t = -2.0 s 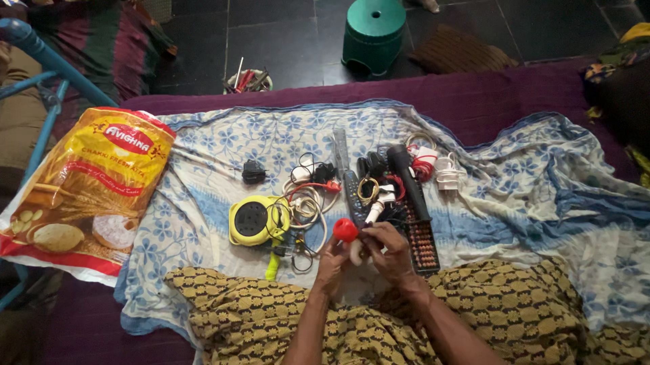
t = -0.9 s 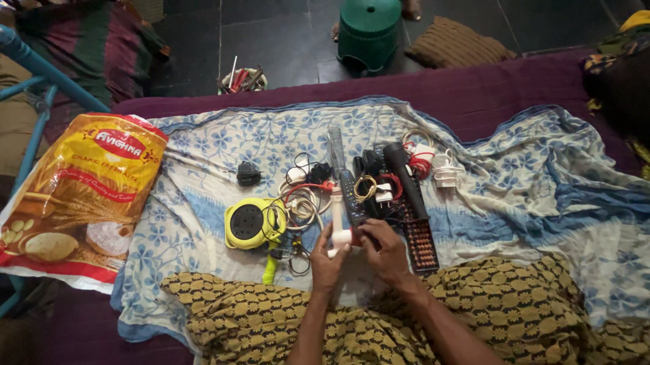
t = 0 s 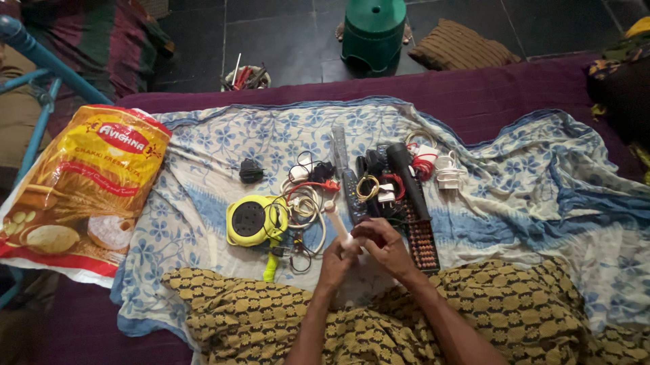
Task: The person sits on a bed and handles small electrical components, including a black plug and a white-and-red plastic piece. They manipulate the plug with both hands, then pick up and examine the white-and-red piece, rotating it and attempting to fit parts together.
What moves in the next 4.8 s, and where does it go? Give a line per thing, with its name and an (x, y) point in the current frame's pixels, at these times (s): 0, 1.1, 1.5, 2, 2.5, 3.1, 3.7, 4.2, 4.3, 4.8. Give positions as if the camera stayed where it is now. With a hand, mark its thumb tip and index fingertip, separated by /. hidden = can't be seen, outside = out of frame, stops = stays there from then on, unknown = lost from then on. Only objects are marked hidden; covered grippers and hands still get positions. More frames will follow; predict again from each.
small dark maroon cloth: (364, 241) (372, 232) (365, 243) (365, 236) (375, 248) (360, 234) (356, 238) (361, 253) (363, 248) (352, 243)
left hand: (357, 245)/(357, 240) (357, 247)/(355, 232) (344, 240)/(354, 246) (348, 242)/(355, 239) (350, 240)/(348, 227) (341, 239)/(338, 226) (344, 241)/(344, 228) (336, 238)/(343, 230) (337, 238)/(343, 230) (345, 237)/(345, 224)
right hand: (362, 242)/(360, 226) (366, 233)/(362, 233) (359, 252)/(356, 231) (358, 243)/(359, 227) (372, 227)/(365, 225) (363, 234)/(357, 229) (361, 238)/(362, 234) (361, 241)/(362, 237) (366, 236)/(368, 233) (357, 244)/(353, 239)

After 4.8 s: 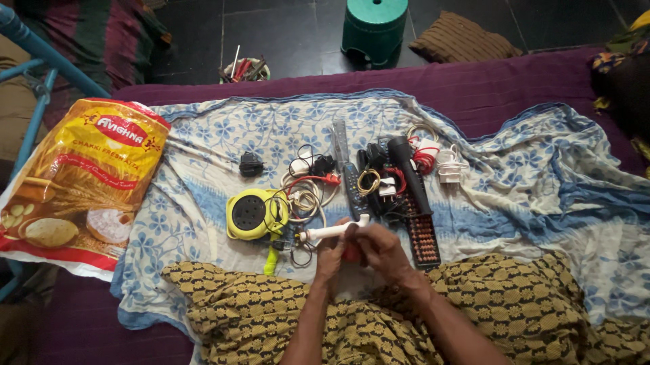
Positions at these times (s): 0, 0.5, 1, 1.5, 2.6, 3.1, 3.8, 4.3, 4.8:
small dark maroon cloth: (353, 237) (365, 230) (354, 236) (353, 244) (367, 242) (361, 234) (347, 241) (360, 221) (367, 219)
left hand: (346, 231)/(347, 218) (346, 234)/(348, 219) (341, 232)/(345, 215) (339, 232)/(339, 217) (341, 233)/(348, 220) (344, 239)/(354, 223) (335, 232)/(353, 234) (328, 229)/(345, 222) (322, 229)/(342, 223)
right hand: (358, 238)/(355, 233) (368, 229)/(366, 222) (358, 238)/(361, 231) (360, 245)/(354, 242) (346, 251)/(350, 230) (354, 244)/(361, 223) (354, 241)/(354, 231) (362, 232)/(362, 218) (370, 228)/(370, 217)

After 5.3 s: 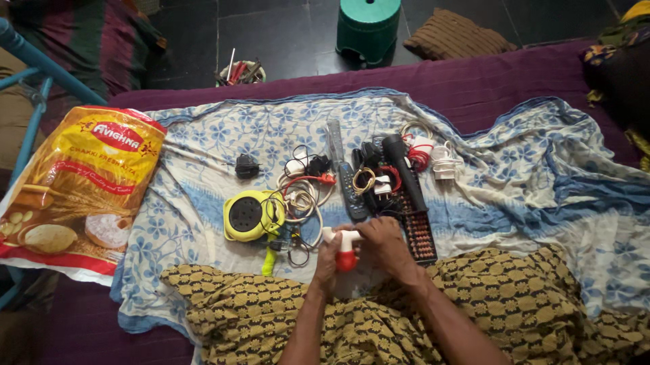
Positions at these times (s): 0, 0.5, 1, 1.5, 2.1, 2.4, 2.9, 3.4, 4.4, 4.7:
white plastic tap with red knob: (347, 239) (346, 229) (353, 235) (343, 228) (338, 230) (337, 228) (332, 225) (334, 225) (339, 224) (345, 225)
small dark maroon cloth: (371, 227) (368, 236) (370, 244) (373, 233) (372, 232) (397, 218) (380, 233) (378, 234) (380, 232) (382, 229)
left hand: (338, 233)/(349, 227) (349, 235)/(349, 228) (354, 243)/(352, 227) (340, 234)/(339, 223) (330, 227)/(331, 216) (318, 226)/(323, 215) (314, 226)/(318, 213) (318, 227)/(319, 214) (324, 226)/(326, 213) (333, 228)/(329, 213)
right hand: (364, 242)/(357, 227) (364, 240)/(364, 228) (359, 244)/(358, 239) (363, 239)/(361, 231) (370, 227)/(364, 220) (409, 198)/(395, 201) (376, 223)/(372, 212) (377, 225)/(374, 213) (380, 222)/(376, 210) (382, 220)/(378, 209)

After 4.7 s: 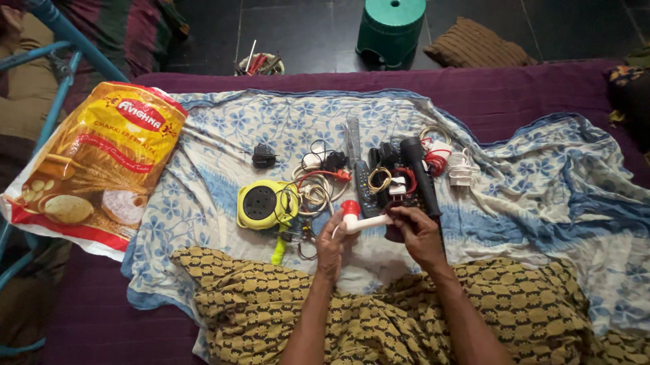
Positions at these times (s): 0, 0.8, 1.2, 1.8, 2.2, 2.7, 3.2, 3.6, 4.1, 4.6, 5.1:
white plastic tap with red knob: (357, 222) (367, 230) (363, 228) (366, 228) (370, 228) (375, 228) (377, 234) (367, 220) (374, 229) stops
small dark maroon cloth: (394, 229) (401, 221) (394, 216) (380, 236) (375, 236) (375, 242) (388, 222) (377, 221) (377, 227) (369, 237) (354, 235)
left hand: (345, 224)/(341, 210) (354, 234)/(350, 217) (355, 229)/(349, 213) (358, 234)/(357, 219) (366, 241)/(363, 223) (372, 247)/(371, 225) (369, 246)/(370, 226) (364, 235)/(359, 216) (371, 244)/(369, 223) (366, 239)/(364, 221) (367, 241)/(364, 221)
right hand: (395, 220)/(392, 209) (405, 214)/(404, 201) (398, 218)/(395, 203) (378, 229)/(379, 219) (374, 235)/(370, 221) (373, 237)/(371, 227) (390, 222)/(387, 213) (375, 233)/(376, 226) (381, 229)/(380, 221) (370, 241)/(370, 232) (368, 245)/(365, 236)

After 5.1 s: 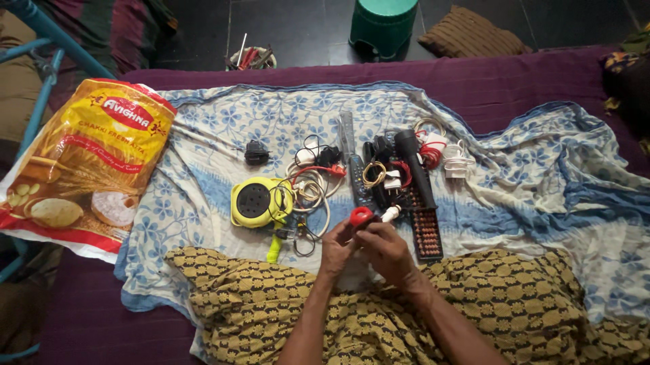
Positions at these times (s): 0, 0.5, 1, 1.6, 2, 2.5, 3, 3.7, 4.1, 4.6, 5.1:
small dark maroon cloth: (350, 232) (359, 231) (384, 227) (365, 228) (368, 224) (373, 224) (390, 213) (392, 217) (364, 235) (383, 224) (389, 224)
left hand: (363, 237)/(360, 217) (369, 240)/(364, 216) (363, 234)/(361, 218) (352, 229)/(341, 208) (348, 227)/(345, 209) (354, 230)/(351, 211) (351, 232)/(350, 212) (357, 234)/(354, 214) (350, 228)/(346, 215) (353, 231)/(346, 212) (366, 238)/(358, 218)
right hand: (364, 241)/(361, 233) (370, 238)/(366, 230) (386, 217)/(385, 210) (364, 242)/(359, 218) (378, 228)/(370, 218) (380, 225)/(374, 214) (387, 217)/(389, 203) (380, 219)/(389, 208) (359, 243)/(356, 230) (377, 220)/(376, 211) (386, 217)/(386, 206)

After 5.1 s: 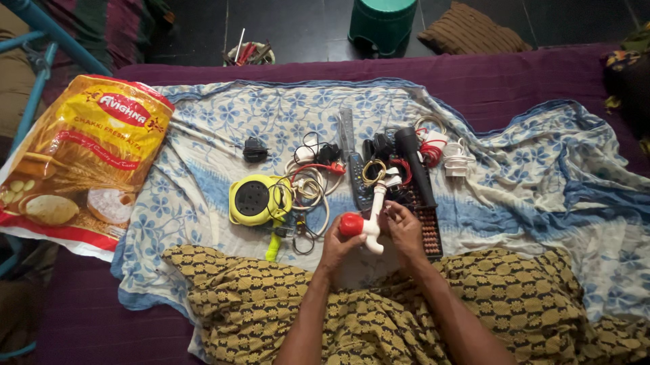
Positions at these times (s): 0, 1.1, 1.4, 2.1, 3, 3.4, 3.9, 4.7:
white plastic tap with red knob: (371, 222) (365, 219) (382, 225) (353, 205) (356, 197) (344, 202) (342, 204) (351, 211)
small dark maroon cloth: (388, 221) (382, 221) (383, 213) (372, 217) (375, 218) (370, 226) (364, 226) (405, 216)
left hand: (365, 236)/(357, 215) (351, 222)/(354, 218) (368, 233)/(368, 225) (344, 216)/(338, 205) (345, 216)/(336, 192) (339, 214)/(351, 200) (339, 210)/(349, 201) (351, 213)/(353, 200)
right hand: (385, 214)/(385, 204) (378, 216)/(374, 211) (393, 207)/(385, 202) (379, 216)/(374, 212) (370, 217)/(367, 213) (367, 223)/(359, 223) (361, 225)/(355, 228) (414, 206)/(406, 202)

